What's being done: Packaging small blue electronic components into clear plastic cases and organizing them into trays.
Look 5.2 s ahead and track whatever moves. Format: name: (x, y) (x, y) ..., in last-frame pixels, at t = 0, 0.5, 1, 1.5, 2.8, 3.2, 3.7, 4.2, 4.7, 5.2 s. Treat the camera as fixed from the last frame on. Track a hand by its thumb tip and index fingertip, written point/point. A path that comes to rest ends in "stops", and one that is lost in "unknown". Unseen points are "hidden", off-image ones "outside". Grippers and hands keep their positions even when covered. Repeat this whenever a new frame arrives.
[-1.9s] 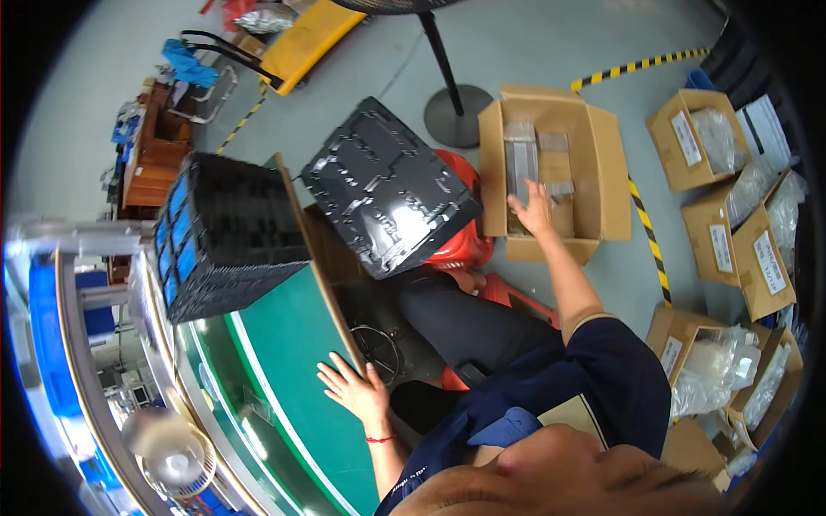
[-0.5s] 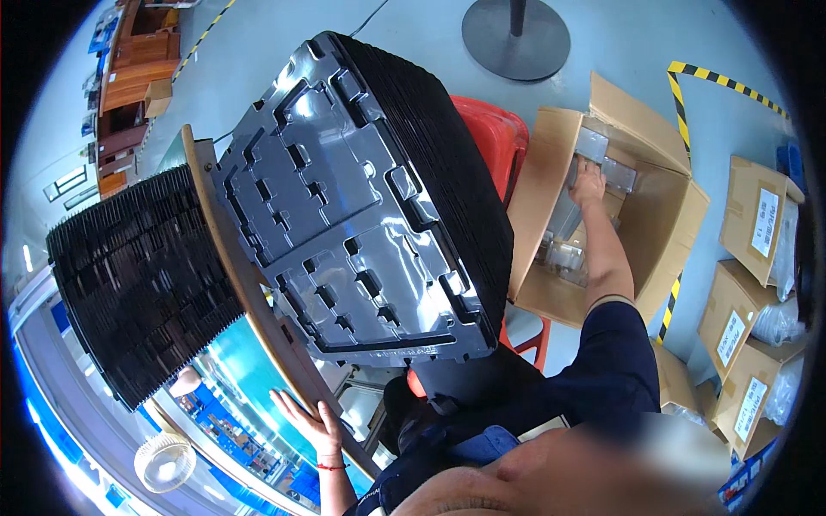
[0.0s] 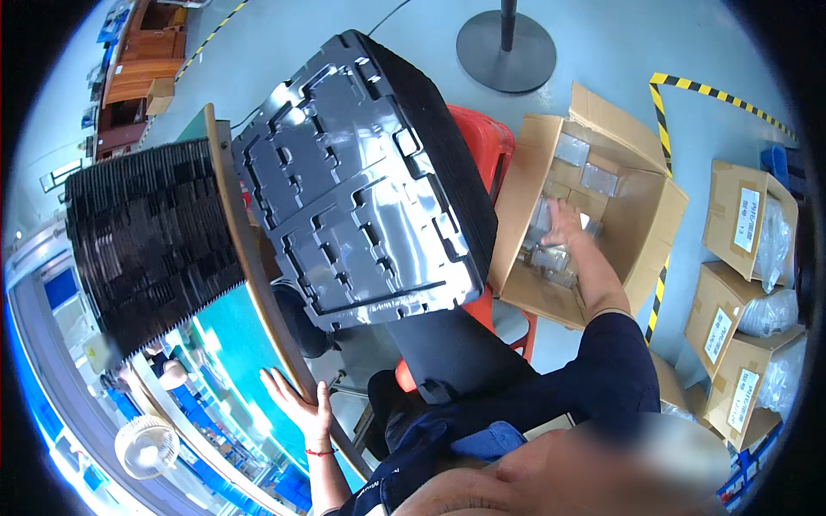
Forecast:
long stack of clear plastic cases: (543, 223) (556, 312) (602, 481) outside (265, 453) (284, 470) (282, 485) (277, 474) (283, 439) (295, 449)
left hand: (323, 382)/(271, 369) (325, 370)/(277, 358) (454, 356)/(441, 335) (394, 358)/(460, 341) (287, 436)/(271, 431) (288, 441)/(272, 435) (298, 436)/(289, 438) (313, 441)/(283, 427) (318, 425)/(285, 409) (341, 434)/(315, 421)
right hand: (547, 239)/(555, 196) (580, 271)/(590, 229) (659, 386)/(700, 329) outside (274, 343)/(235, 362) (285, 379)/(268, 406) (268, 409)/(263, 407) (253, 387)/(256, 383) (240, 390)/(240, 387) (251, 413)/(252, 406)

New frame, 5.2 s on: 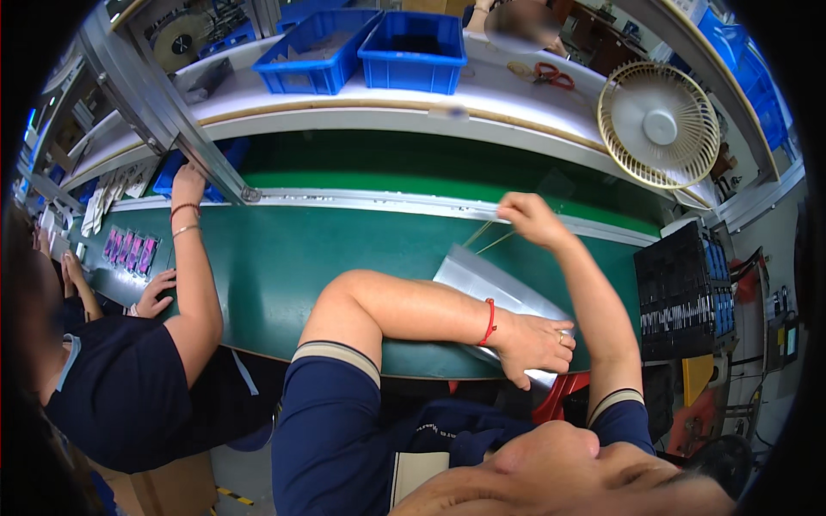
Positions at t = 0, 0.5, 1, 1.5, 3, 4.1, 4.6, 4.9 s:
long stack of clear plastic cases: (503, 307) (493, 308) (471, 315) (497, 319) (539, 297) (518, 260) (506, 227) (499, 210)
yellow rubber band: (488, 235) (506, 151) hidden hidden hidden hidden hidden hidden
left hand: (522, 384)/(556, 370) (520, 387)/(553, 370) (515, 371)/(559, 336) (454, 364)/(445, 311) (521, 351)/(509, 301) (512, 323)/(501, 288) (526, 299)/(531, 257) (542, 272)/(563, 239)
right hand: (500, 210)/(505, 215) (511, 115)/(513, 119) (562, 227)/(579, 189) (562, 308)/(566, 285) (601, 292)/(587, 279) (575, 235)/(560, 240) (540, 200)/(503, 196) (571, 228)/(538, 214)

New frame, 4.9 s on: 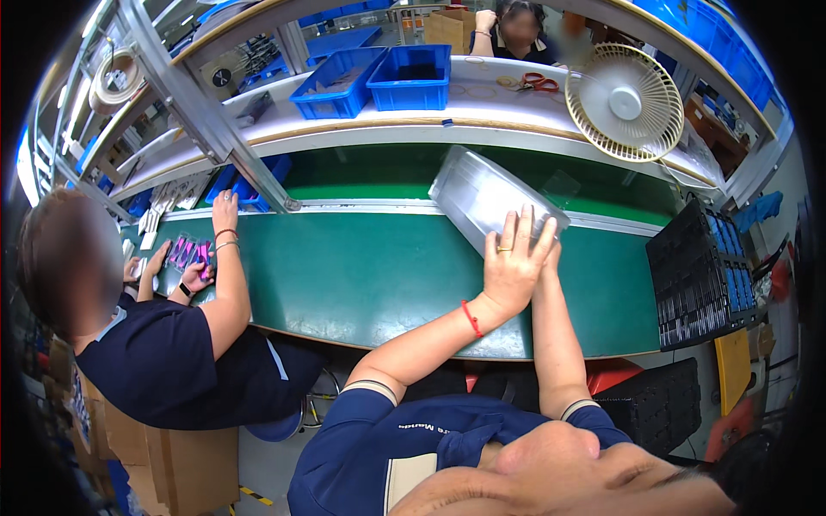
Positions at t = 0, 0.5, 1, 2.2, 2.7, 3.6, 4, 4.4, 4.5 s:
long stack of clear plastic cases: (494, 203) (498, 203) (494, 185) (502, 179) stops
thin stack of clear plastic cases: hidden hidden hidden (577, 191) (558, 235) (506, 256) (513, 260) stops
left hand: (540, 257)/(550, 220) (504, 197)/(496, 176) (456, 177)/(444, 164) (525, 206)/(535, 192) (522, 247)/(523, 240) (503, 244)/(503, 249) stops
right hand: (572, 219)/(543, 211) (548, 211)/(559, 203) (543, 177)/(544, 183) (581, 195)/(577, 188) (556, 226)/(549, 216) (597, 275)/(613, 261) (508, 268)/(526, 245) (547, 275)/(564, 263) (552, 281)/(574, 264)

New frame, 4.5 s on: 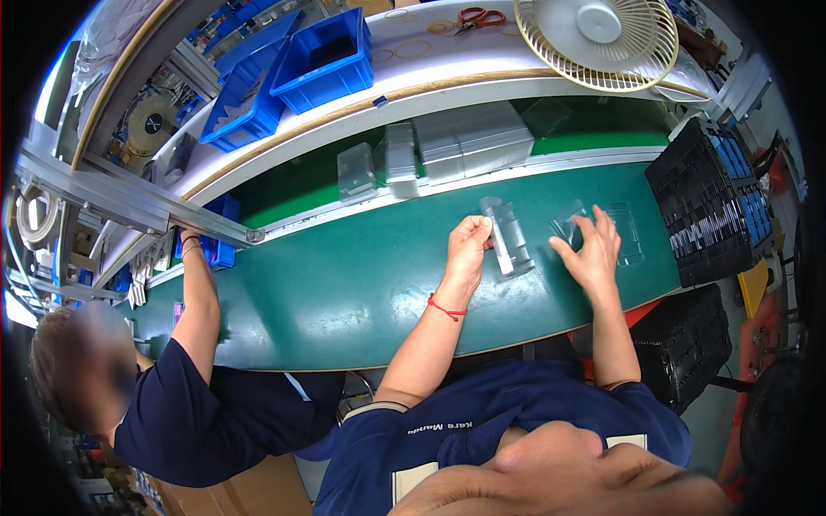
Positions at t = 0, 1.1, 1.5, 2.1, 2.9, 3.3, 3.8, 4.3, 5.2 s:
thin stack of clear plastic cases: (507, 237) (488, 254) (470, 257) (450, 254) (450, 257) (340, 242) (337, 227) stops
clear plastic case: (573, 230) (602, 237) stops
clear plastic case: hidden hidden hidden hidden hidden (425, 285) (439, 281) (437, 264) (434, 270)
left hand: (490, 219)/(492, 224) (471, 236)/(471, 239) (457, 242)/(457, 243) (434, 237)/(434, 237) (438, 240)/(441, 241) (311, 234)/(313, 232) (425, 276)/(396, 247) (474, 305)/(458, 258) (441, 275)/(425, 259)
right hand: (555, 241)/(575, 216) (491, 243)/(499, 218) (466, 262)/(484, 222) (468, 266)/(476, 237) (445, 250)/(456, 224) (420, 298)/(433, 263) (585, 228)/(600, 215) (616, 229)/(631, 217) (754, 188)/(759, 197)

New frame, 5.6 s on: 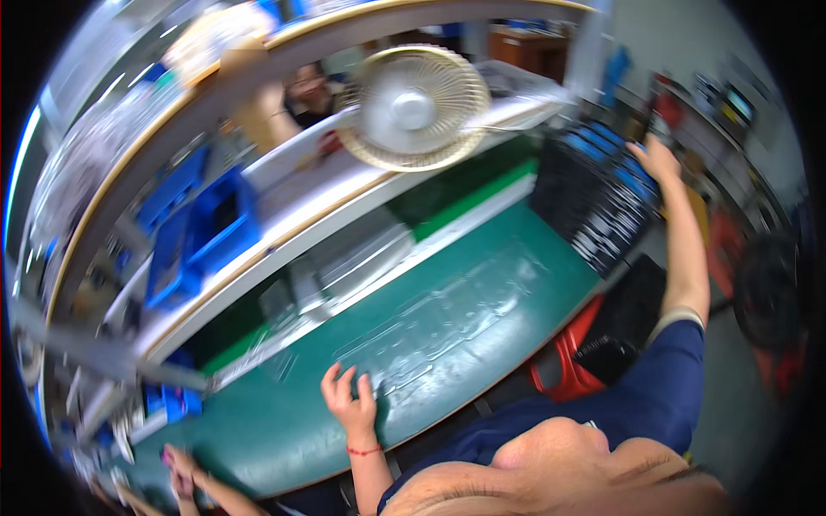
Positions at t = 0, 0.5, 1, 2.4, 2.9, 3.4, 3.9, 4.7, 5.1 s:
bunch of flat blue components: (635, 170) (632, 157) (624, 162) (582, 127) (574, 130) (575, 112) (425, 363) (370, 413) (373, 417)
left hand: (363, 378)/(353, 371) (359, 375)/(356, 373) (353, 377)/(352, 377) (378, 419)/(377, 420) (379, 420)/(379, 421) (398, 411)/(397, 413) (447, 380)/(436, 354) (359, 408)/(369, 390) (364, 407)/(371, 402)
right hand: (631, 145)/(649, 143) (614, 157)/(638, 154) (606, 175)/(630, 170) (573, 143)/(594, 124) (566, 145)/(584, 125) (564, 128)/(578, 105) (404, 375)/(399, 350) (366, 363)/(355, 351) (376, 359)/(364, 342)

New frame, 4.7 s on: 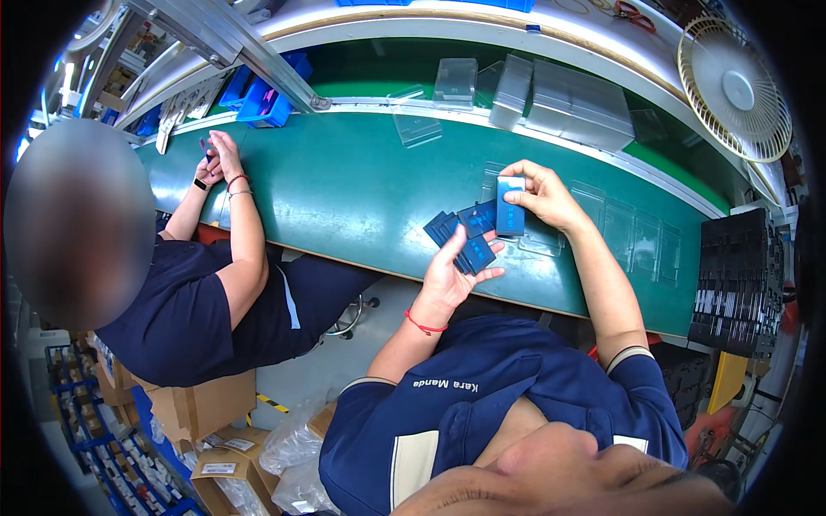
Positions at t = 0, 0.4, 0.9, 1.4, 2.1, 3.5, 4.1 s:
bunch of flat blue components: (458, 241) (457, 247) (469, 243) (479, 244) (482, 246) (412, 216) (478, 222)
flat blue component: (511, 206) (528, 212) (518, 245) (528, 245) (526, 247) (526, 195) (508, 201)
flat blue component: (479, 217) (491, 211) (493, 212) (494, 212) (494, 211) (468, 216) (549, 207)
left hand: (464, 230)/(483, 221) (467, 233)/(475, 233) (493, 247)/(493, 236) (501, 248)/(502, 238) (499, 245)/(503, 240) (444, 221)/(434, 210) (500, 230)/(493, 209)
right hand: (504, 197)/(502, 178) (526, 204)/(526, 179) (516, 238)/(518, 214) (525, 238)/(528, 215) (525, 238)/(526, 216) (523, 185)/(530, 170) (555, 201)/(554, 181)

